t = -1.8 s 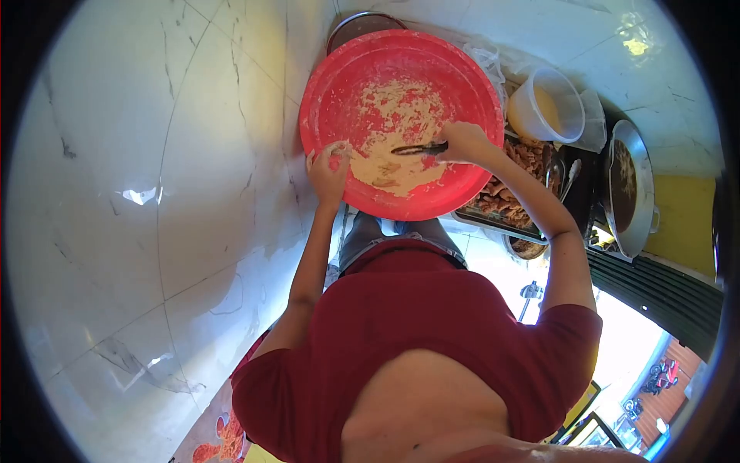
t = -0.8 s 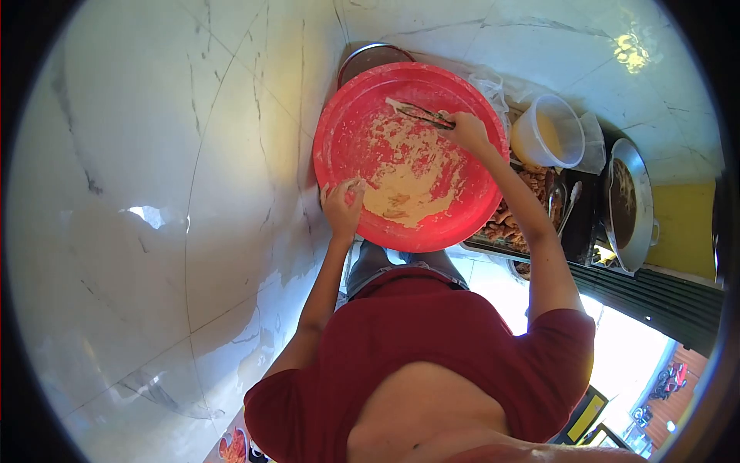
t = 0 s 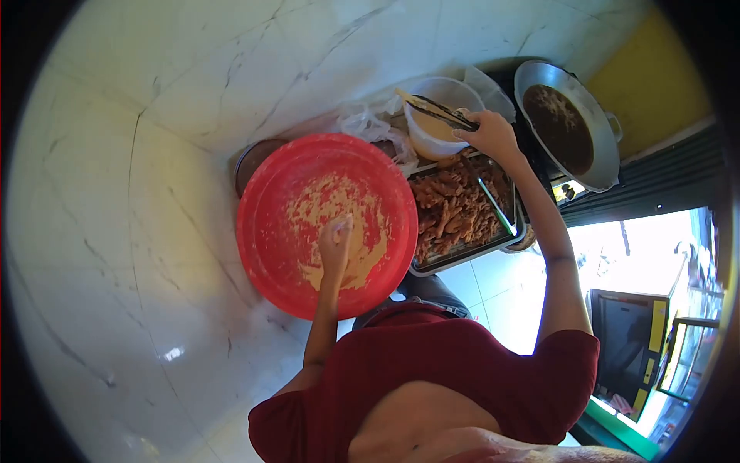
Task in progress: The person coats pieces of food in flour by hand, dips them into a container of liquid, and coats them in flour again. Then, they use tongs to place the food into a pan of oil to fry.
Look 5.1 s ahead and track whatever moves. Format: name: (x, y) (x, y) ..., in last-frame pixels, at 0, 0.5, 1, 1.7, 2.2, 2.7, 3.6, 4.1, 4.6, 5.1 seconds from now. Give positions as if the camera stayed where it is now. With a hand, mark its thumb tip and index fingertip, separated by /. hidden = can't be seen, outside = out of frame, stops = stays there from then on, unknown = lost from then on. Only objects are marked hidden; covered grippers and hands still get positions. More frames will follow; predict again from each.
short black tongs: (442, 112) (439, 125) (459, 111) (444, 117) (461, 115) (450, 128) (362, 258) (412, 112) (436, 119) (427, 139)
flour-coated food piece: (406, 96) (422, 94) (436, 92) (426, 104) (436, 90) (425, 111) (335, 279) hidden hidden hidden
left hand: (349, 224)/(346, 218) (415, 171)/(410, 157) (412, 170)/(410, 158) (412, 170)/(411, 160) (412, 169)/(411, 161) (411, 172)/(411, 164) (299, 290)/(292, 282) (324, 261)/(319, 251) (423, 238)/(399, 208) (386, 231)/(374, 217)
right hand: (458, 136)/(468, 120) (450, 132)/(454, 120) (476, 126)/(483, 114) (459, 128)/(465, 118) (475, 131)/(483, 118) (468, 143)/(475, 132) (380, 267)/(370, 245) (428, 141)/(441, 119) (445, 146)/(447, 129) (397, 176)/(400, 165)

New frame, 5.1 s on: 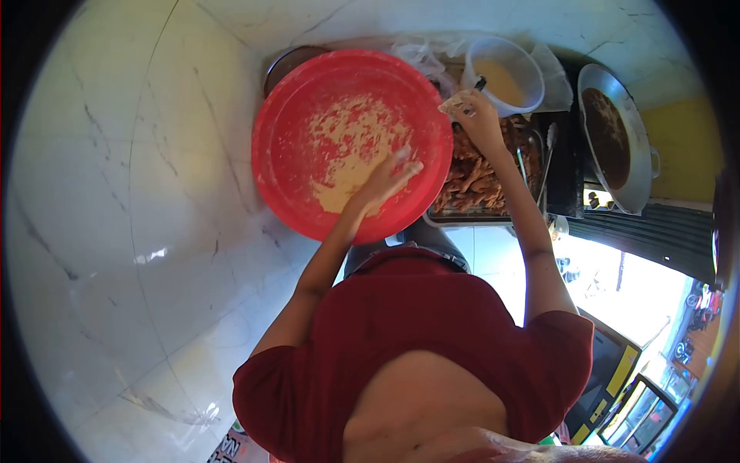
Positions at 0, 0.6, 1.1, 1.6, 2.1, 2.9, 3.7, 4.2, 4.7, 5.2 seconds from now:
flour-coated food piece: hidden (354, 176) (347, 166) (340, 181) (342, 196) (336, 186) (329, 160) (339, 186) (338, 175) (338, 190)
left hand: (417, 165)/(406, 149) (294, 184)/(295, 174) (293, 184)/(297, 179) stops
right hand: (446, 113)/(452, 103) (359, 184)/(354, 177) (354, 168)/(359, 156) (345, 183)/(350, 178) (343, 202)/(344, 202) (341, 193)/(343, 187) (332, 164)/(332, 159) (341, 203)/(344, 197) (339, 190)/(346, 180) (340, 204)/(345, 189)

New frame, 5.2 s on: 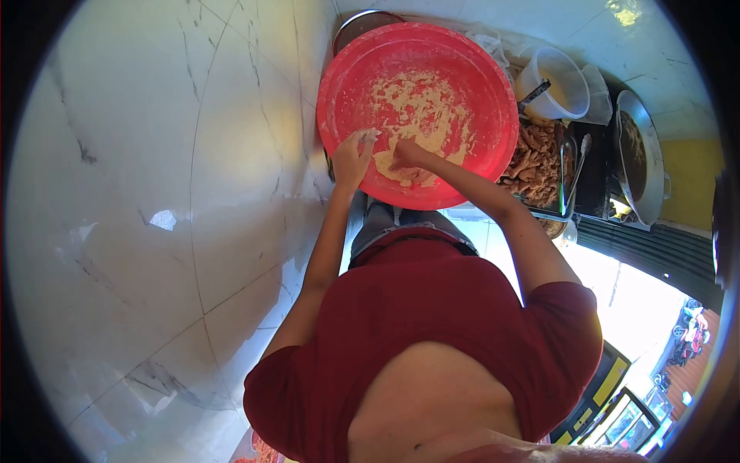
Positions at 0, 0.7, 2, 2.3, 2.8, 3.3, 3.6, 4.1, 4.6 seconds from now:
long metal tongs with green grips: (563, 177) (563, 177) (563, 177) (563, 177) (559, 170) (565, 172) (577, 178) (601, 251) (639, 302)
left hand: (373, 136)/(373, 133) (373, 134)/(372, 132) (379, 133)/(381, 134) (420, 141)/(418, 136) (544, 157)/(526, 128) (543, 161)/(529, 132) (549, 172)/(549, 151) (553, 254)/(546, 250) (507, 269)/(495, 268)
right hand: (392, 171)/(398, 158) (397, 166)/(395, 159) (422, 156)/(424, 146) (544, 170)/(544, 162) (558, 200)/(564, 199) (567, 195)/(573, 199) (573, 204)/(584, 202) (595, 275)/(602, 264) (630, 331)/(636, 322)

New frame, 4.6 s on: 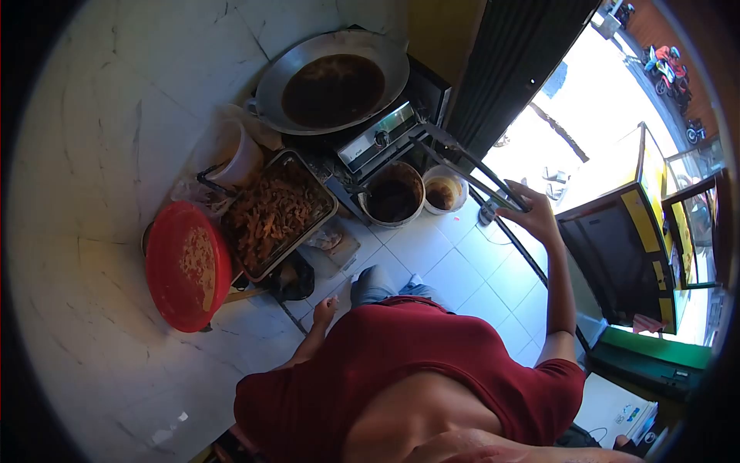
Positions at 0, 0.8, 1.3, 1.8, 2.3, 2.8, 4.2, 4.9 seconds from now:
long metal tongs with green grips: (468, 169) (354, 61) (330, 76) (345, 84) (356, 88) (374, 78) (345, 72) (354, 66)
golden fried food piece: hidden hidden (304, 74) (315, 97) (326, 104) (340, 98) (315, 97) (324, 89)
left hand: (336, 296)/(335, 302) (331, 199)/(329, 199) (329, 191)/(326, 190) (332, 193)/(330, 194) (329, 199)/(327, 199) (325, 182)/(322, 185) (323, 178)/(310, 185) (323, 178)/(310, 186)
right hand: (500, 211)/(507, 186) (372, 60)/(383, 48) (351, 77)/(354, 67) (372, 78)/(355, 70) (388, 76)/(366, 68) (404, 67)/(385, 60) (373, 64)/(353, 56) (386, 53)/(362, 44)

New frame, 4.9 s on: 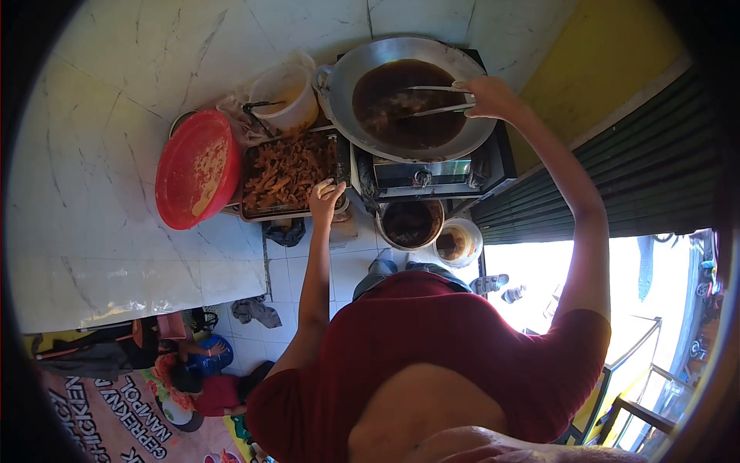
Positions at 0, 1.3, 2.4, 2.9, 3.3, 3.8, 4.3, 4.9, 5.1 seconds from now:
long metal tongs with green grips: (437, 101) (432, 106) (446, 91) (387, 86) (450, 106) (485, 110) (490, 108) (480, 102) (478, 100)
left hand: (343, 185)/(330, 181) (343, 184)/(331, 181) (327, 227)/(317, 224) (332, 341)/(328, 342) (364, 253)/(359, 252) (423, 182)/(418, 182) (421, 182)/(416, 181) (428, 185)/(412, 190) (421, 174)/(431, 183)
right hand: (473, 112)/(458, 87) (467, 115)/(450, 93) (477, 107)/(469, 80) (429, 110)/(428, 71) (473, 130)/(479, 96) (508, 135)/(506, 98) (513, 130)/(509, 95) (506, 124)/(500, 88) (504, 124)/(498, 87)

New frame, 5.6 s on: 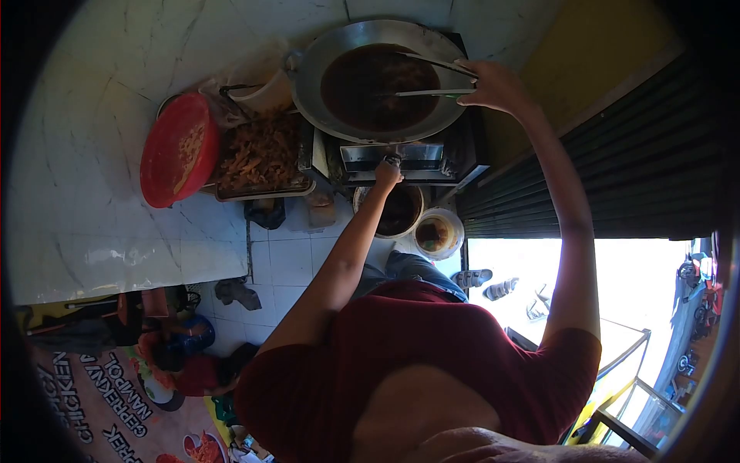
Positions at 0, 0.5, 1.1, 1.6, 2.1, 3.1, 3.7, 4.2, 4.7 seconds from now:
long metal tongs with green grips: (441, 78) (442, 77) (442, 68) (416, 67) (384, 77) (404, 87) (419, 80) (431, 86) (348, 63)
golden fried food piece: hidden hidden hidden hidden (340, 69) (368, 105) (377, 84) hidden hidden
left hand: (396, 171)/(390, 167) (401, 171)/(387, 169) (300, 180)/(290, 176) (303, 160)/(297, 157) (302, 161)/(298, 158) (302, 162)/(297, 158) (302, 162)/(296, 158) (301, 162)/(294, 157) (287, 277)/(286, 277)
right hand: (467, 101)/(461, 63) (469, 99)/(464, 64) (465, 87)/(469, 67) (435, 82)/(442, 65) (406, 92)/(406, 73) (430, 98)/(423, 77) (448, 92)/(442, 73) (460, 100)/(451, 76) (388, 79)/(382, 51)

